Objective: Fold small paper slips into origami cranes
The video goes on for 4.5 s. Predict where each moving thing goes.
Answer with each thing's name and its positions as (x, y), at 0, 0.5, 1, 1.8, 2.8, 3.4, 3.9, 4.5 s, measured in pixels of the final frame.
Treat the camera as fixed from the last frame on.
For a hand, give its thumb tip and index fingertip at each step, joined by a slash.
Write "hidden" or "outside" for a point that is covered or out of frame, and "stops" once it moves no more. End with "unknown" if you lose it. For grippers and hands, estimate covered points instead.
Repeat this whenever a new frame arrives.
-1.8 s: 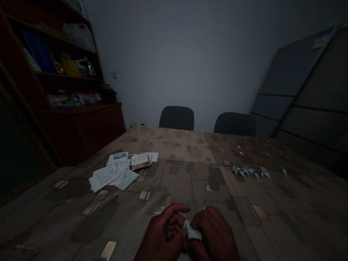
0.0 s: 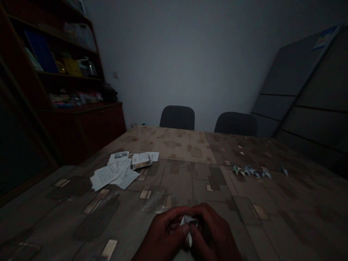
partly folded white paper slip: (188, 226) (188, 229) (186, 232) (187, 235) (185, 228) (185, 229) (186, 228) (185, 231)
left hand: (193, 227)/(197, 214) (183, 234)/(187, 212) (179, 234)/(189, 213) (181, 241)/(198, 220) (180, 235)/(186, 209) (183, 226)/(186, 224) (188, 213)/(183, 222) (188, 216)/(182, 225)
right hand: (195, 226)/(187, 221) (198, 229)/(192, 233) (192, 238)/(187, 227) (194, 236)/(184, 232) (192, 230)/(182, 229) (191, 227)/(186, 229) (193, 215)/(191, 222) (190, 219)/(189, 223)

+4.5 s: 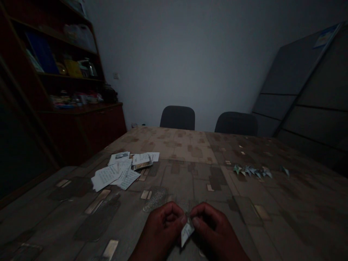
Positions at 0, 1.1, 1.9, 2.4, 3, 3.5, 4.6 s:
partly folded white paper slip: (186, 231) (189, 244) (188, 242) (187, 231) (186, 233) (186, 232) (189, 234)
left hand: (189, 216)/(183, 225) (188, 232)/(185, 236) (188, 230)/(186, 237) (187, 218)/(183, 228) (188, 217)/(183, 226) (187, 216)/(185, 226) (190, 226)/(189, 228)
right hand: (192, 219)/(191, 224) (194, 228)/(191, 231) (192, 226)/(192, 233) (191, 216)/(194, 225) (192, 225)/(195, 229) (191, 219)/(193, 228) (192, 221)/(195, 228)

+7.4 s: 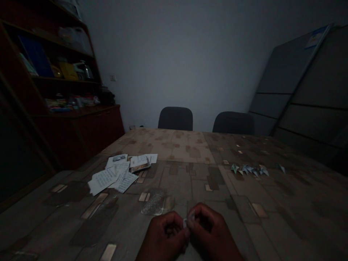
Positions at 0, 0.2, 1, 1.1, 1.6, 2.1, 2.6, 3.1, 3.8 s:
partly folded white paper slip: (186, 225) (186, 227) (185, 220) (186, 219) (187, 229) (191, 238) (187, 234) (183, 220) (190, 224)
left hand: (191, 228)/(183, 236) (190, 227)/(183, 238) (190, 223)/(183, 229) (188, 220)/(185, 226) (189, 221)/(183, 230) (189, 239)/(184, 245) (192, 231)/(180, 238) (186, 215)/(179, 225) (192, 235)/(179, 242)
right hand: (187, 222)/(189, 224) (187, 221)/(189, 226) (188, 218)/(191, 225) (188, 219)/(191, 226) (189, 217)/(191, 222) (194, 210)/(198, 220) (187, 221)/(191, 226) (186, 220)/(192, 228) (188, 222)/(196, 228)

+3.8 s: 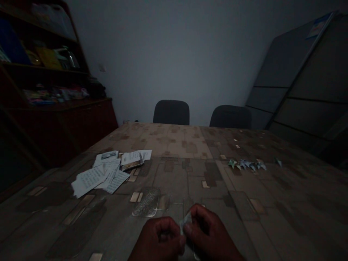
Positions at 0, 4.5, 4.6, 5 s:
partly folded white paper slip: (185, 225) (180, 222) (180, 219) (174, 212)
right hand: (184, 224)/(193, 229) (182, 214)/(189, 222) (183, 212)/(189, 223) (189, 201)/(193, 211)

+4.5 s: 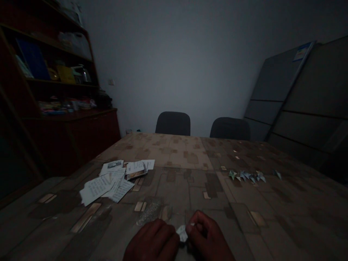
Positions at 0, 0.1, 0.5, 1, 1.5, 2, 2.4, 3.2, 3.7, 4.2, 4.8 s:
partly folded white paper slip: (182, 233) (182, 230) (177, 222) (181, 227) (183, 233) (183, 231) (182, 232) (184, 231) (185, 230) (185, 231) (181, 223)
right hand: (184, 224)/(191, 233) (186, 222)/(191, 234) (191, 211)/(195, 222) (183, 227)/(188, 234) (186, 232)/(191, 236) (189, 235)/(193, 240) (189, 238)/(192, 242) (187, 235)/(193, 242) (189, 229)/(193, 237) (187, 226)/(193, 235) (186, 228)/(189, 235)

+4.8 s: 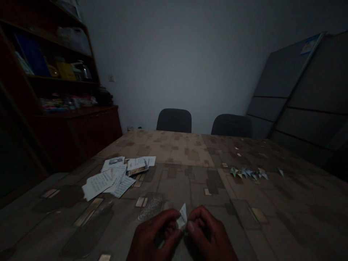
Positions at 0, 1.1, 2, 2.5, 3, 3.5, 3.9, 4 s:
left hand: (177, 229)/(181, 216) (177, 234)/(182, 235) (176, 233)/(183, 235) (181, 230)/(179, 227) (181, 232)/(181, 228) (182, 238)/(183, 230) stops
right hand: (187, 224)/(190, 230) (185, 231)/(188, 234) (185, 227)/(185, 232) (180, 234)/(181, 225) (181, 232)/(179, 227) stops

